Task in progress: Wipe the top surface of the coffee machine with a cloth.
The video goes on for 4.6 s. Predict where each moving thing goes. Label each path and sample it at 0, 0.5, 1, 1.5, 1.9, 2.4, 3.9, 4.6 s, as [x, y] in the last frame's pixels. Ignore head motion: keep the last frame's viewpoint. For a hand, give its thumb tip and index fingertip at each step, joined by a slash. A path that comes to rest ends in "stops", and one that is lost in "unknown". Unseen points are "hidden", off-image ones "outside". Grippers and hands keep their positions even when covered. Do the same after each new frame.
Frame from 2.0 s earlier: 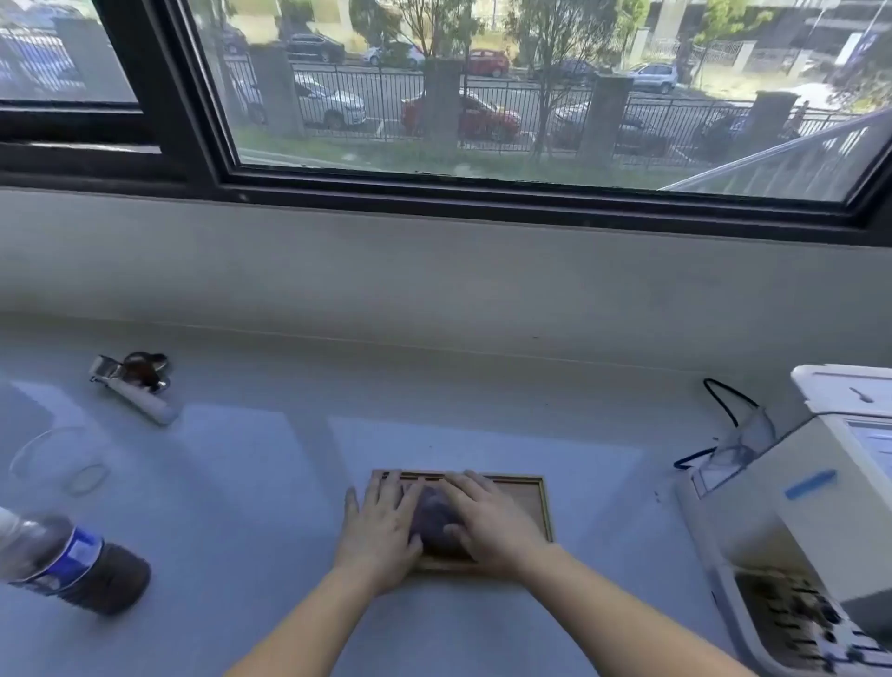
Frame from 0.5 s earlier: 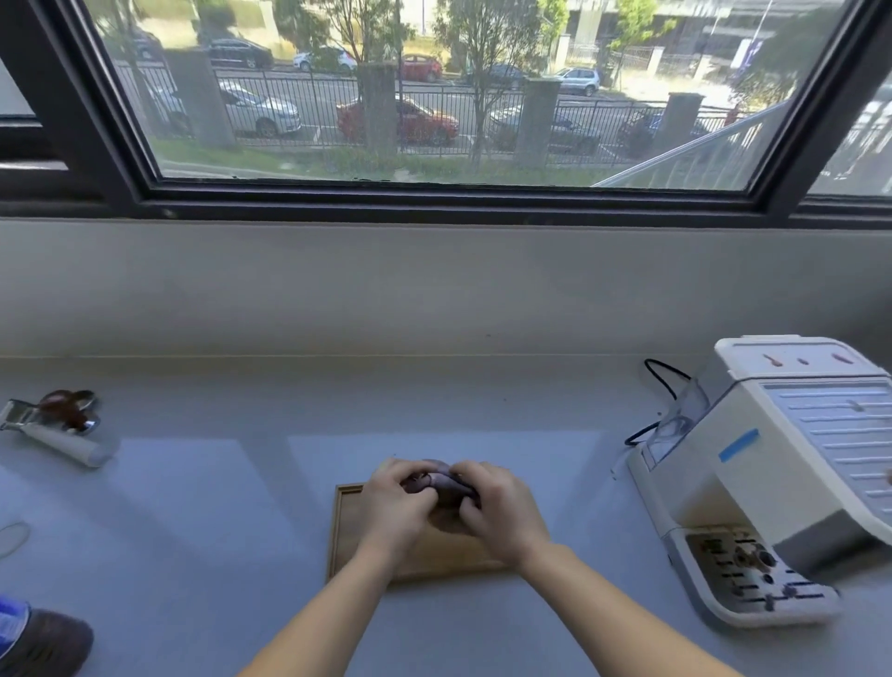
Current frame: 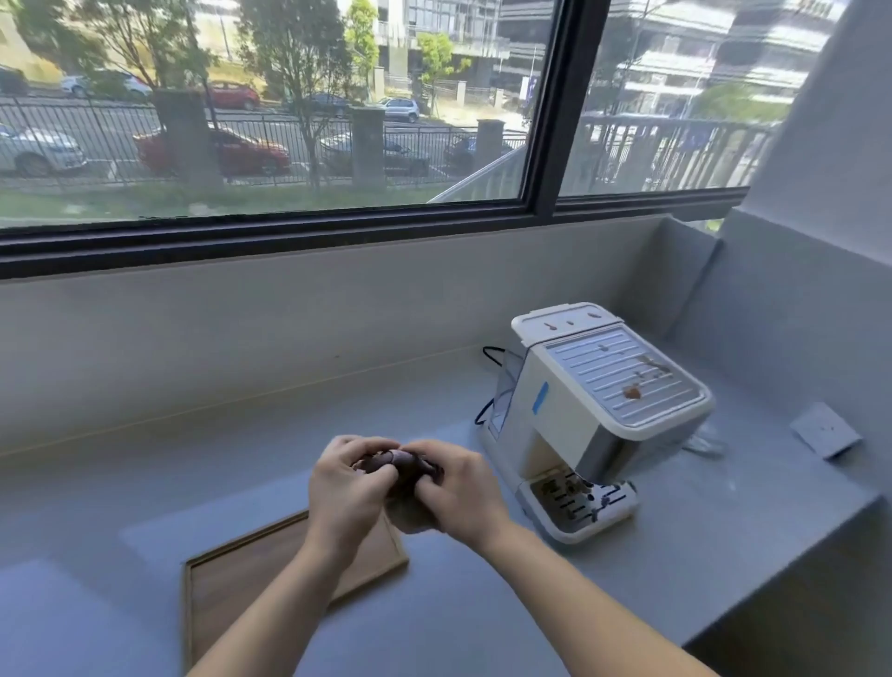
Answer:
gray-brown cloth: [404, 486] [574, 401] [707, 351] [683, 378] [665, 375] [664, 376] [648, 397] [657, 363]
left hand: [392, 469]/[402, 449] [520, 399]/[534, 371] [642, 394]/[588, 351] [642, 405]/[577, 362] [627, 416]/[573, 380] [627, 414]/[573, 380] [650, 431]/[636, 425] [661, 396]/[599, 360]
right hand: [428, 482]/[400, 449] [586, 417]/[577, 373] [719, 365]/[710, 325] [685, 387]/[693, 375] [684, 391]/[669, 361] [685, 389]/[668, 364] [667, 414]/[631, 394] [662, 357]/[659, 368]

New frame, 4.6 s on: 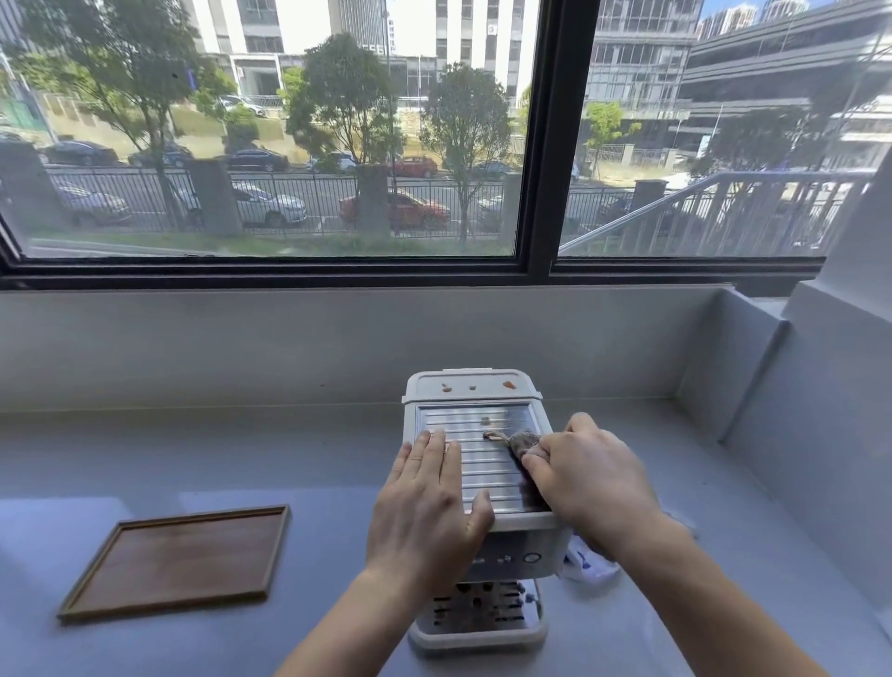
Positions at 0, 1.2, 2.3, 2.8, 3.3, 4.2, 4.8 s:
gray-brown cloth: [528, 452] [513, 429] [475, 427] [473, 421] [486, 419] [516, 376] [514, 381]
left hand: [484, 489]/[454, 432] [481, 489]/[452, 430] [482, 491]/[450, 439] [479, 495]/[453, 466] [479, 496]/[453, 469] [490, 475]/[459, 456] [491, 476]/[459, 457]
right hand: [526, 445]/[538, 460] [503, 451]/[501, 435] [483, 440]/[468, 434] [480, 425]/[464, 410] [490, 432]/[473, 413] [526, 377]/[511, 374] [528, 396]/[514, 394]

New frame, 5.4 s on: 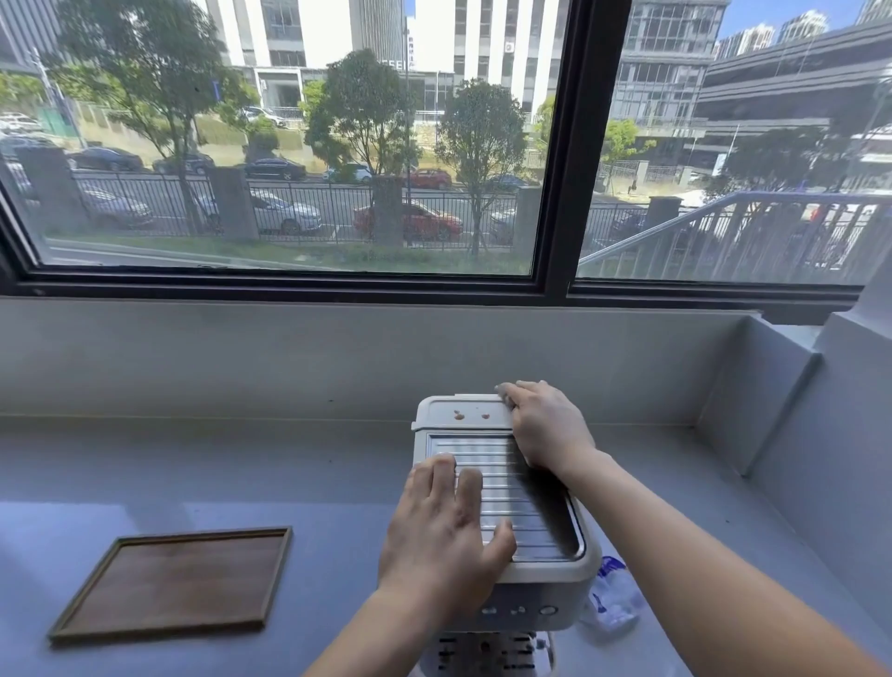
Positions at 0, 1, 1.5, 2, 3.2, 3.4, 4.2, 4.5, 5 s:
gray-brown cloth: [510, 396] [509, 503] [457, 518] [440, 556] [458, 407] [497, 414] [467, 415] [404, 464] [414, 442]
left hand: [503, 518]/[471, 491] [545, 536]/[517, 438] [466, 545]/[477, 521] [441, 573]/[441, 523] [455, 419]/[482, 379] [485, 430]/[518, 389] [466, 414]/[476, 411] [411, 417]/[432, 389] [410, 421]/[415, 394]
right hand: [517, 401]/[499, 395] [573, 474]/[550, 441] [534, 485]/[529, 450] [540, 482]/[540, 446] [492, 468]/[525, 430] [494, 468]/[527, 429] [495, 471]/[526, 434] stops

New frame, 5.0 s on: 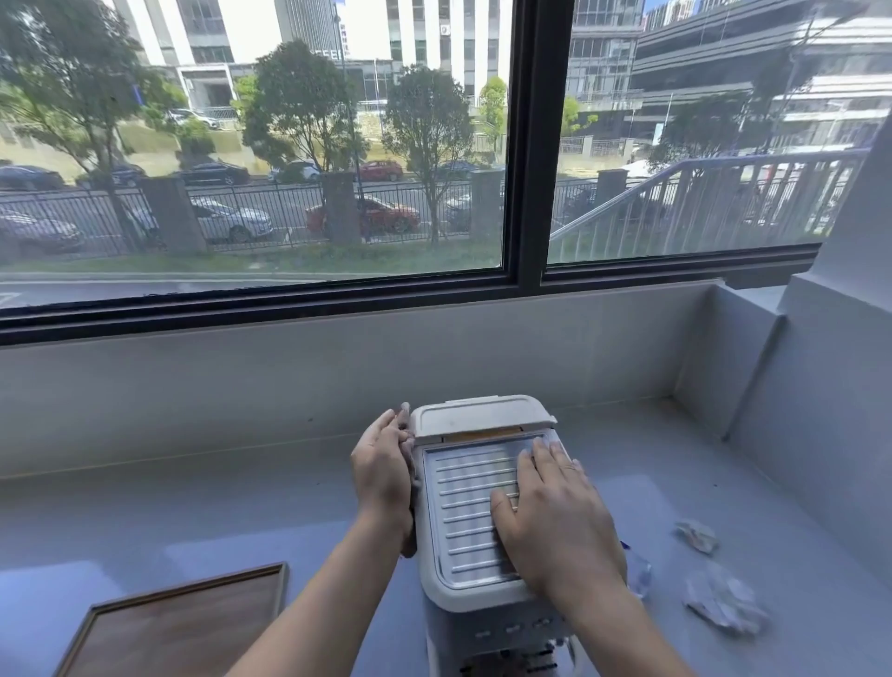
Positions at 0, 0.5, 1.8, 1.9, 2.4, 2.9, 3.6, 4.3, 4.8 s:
gray-brown cloth: [408, 461] [416, 404] [505, 520] [480, 528] [465, 425] [534, 441] [483, 494] [579, 516] [597, 635]
left hand: [401, 440]/[403, 410] [422, 429]/[432, 418] [472, 446]/[490, 421] [452, 475]/[456, 434] [493, 500]/[447, 442] [504, 508]/[449, 444] [464, 476]/[465, 450] [466, 491]/[450, 467] [460, 493]/[455, 488]
right hand: [497, 485]/[524, 441] [501, 495]/[520, 459] [475, 531]/[481, 434] [469, 555]/[462, 469] [465, 415]/[459, 404] [545, 436]/[551, 442] [486, 494]/[481, 448] [607, 522]/[584, 502] [606, 628]/[592, 614]

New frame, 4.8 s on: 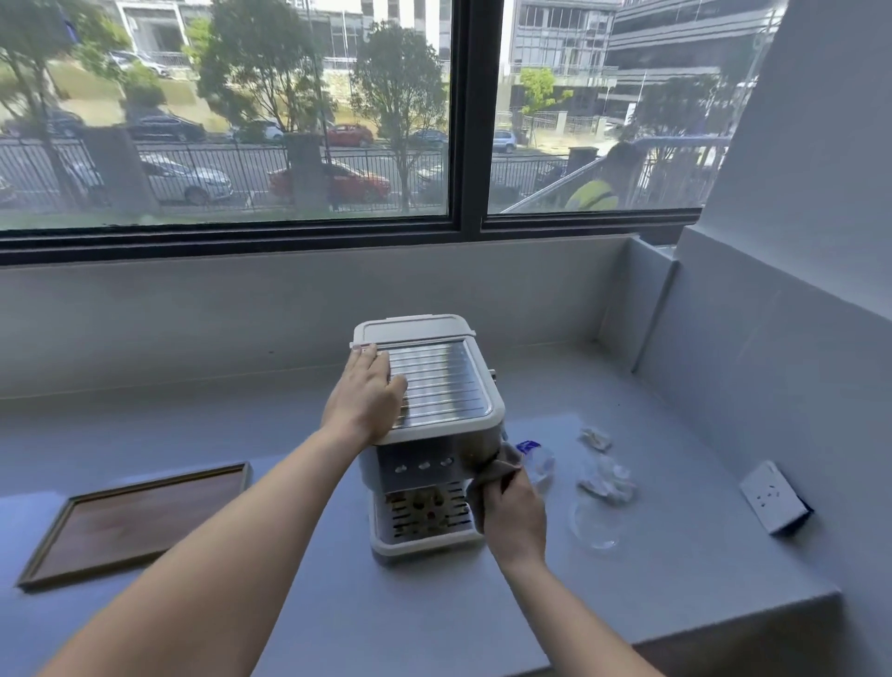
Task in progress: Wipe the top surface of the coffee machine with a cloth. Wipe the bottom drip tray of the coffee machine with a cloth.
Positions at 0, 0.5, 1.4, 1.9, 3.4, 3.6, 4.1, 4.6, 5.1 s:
gray-brown cloth: [492, 479] [507, 490] [501, 531] [502, 529] [468, 507] [466, 496] [455, 495] [458, 499] [448, 503]
left hand: [390, 375]/[389, 377] [388, 401]/[380, 379] [349, 564]/[334, 531] [381, 583]/[365, 532] [389, 546]/[374, 533] [388, 546]/[374, 544] stops
right hand: [498, 472]/[491, 466] [519, 489]/[506, 474] [502, 523]/[499, 527] [509, 522]/[505, 494] [469, 524]/[470, 508] [465, 508]/[466, 487] [453, 512]/[454, 488] [462, 512]/[458, 498] [449, 525]/[441, 498]

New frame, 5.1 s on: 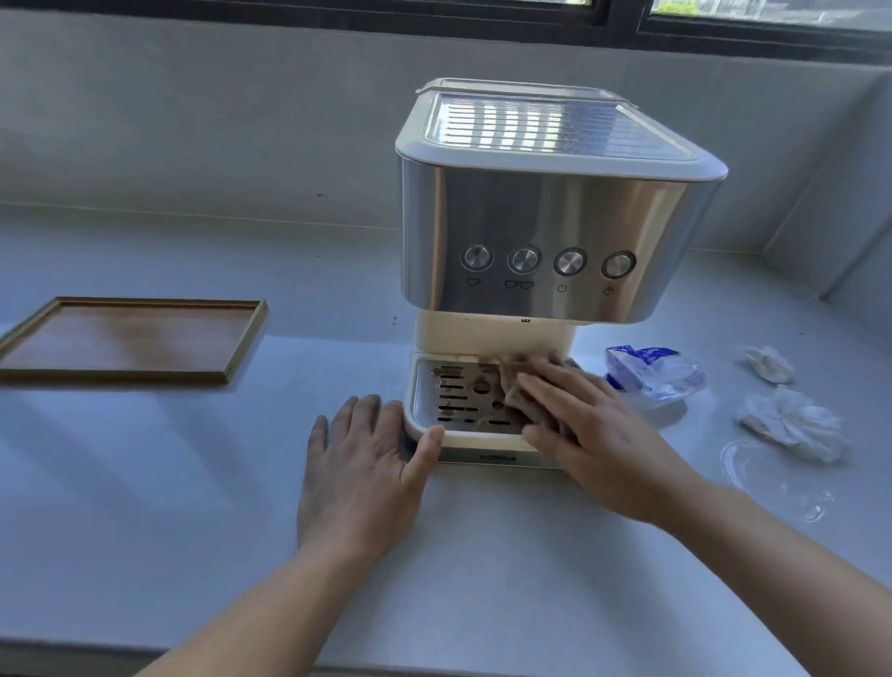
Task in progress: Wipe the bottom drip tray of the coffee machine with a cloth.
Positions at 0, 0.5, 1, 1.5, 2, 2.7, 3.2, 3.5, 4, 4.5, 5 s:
gray-brown cloth: [531, 391] [530, 373] [506, 394] [521, 393] [498, 392] [440, 397] [427, 385] [433, 385] [501, 420] [572, 413] [531, 385]
left hand: [429, 427]/[407, 427] [431, 428]/[408, 428] [432, 430]/[409, 428] [430, 428]/[407, 426] [429, 428]/[407, 427] [423, 426]/[404, 420] [420, 427]/[407, 410] [416, 428]/[405, 406] [408, 424]/[403, 395] [412, 420]/[411, 420] [416, 421]/[410, 421]
right hand: [529, 422]/[519, 383] [535, 385]/[520, 374] [509, 421]/[499, 405] [522, 377]/[521, 388] [497, 434]/[495, 397] [460, 431]/[436, 415] [433, 402]/[421, 398] [437, 386]/[424, 387] [523, 429]/[480, 429] [598, 421]/[560, 418] [535, 383]/[523, 368]

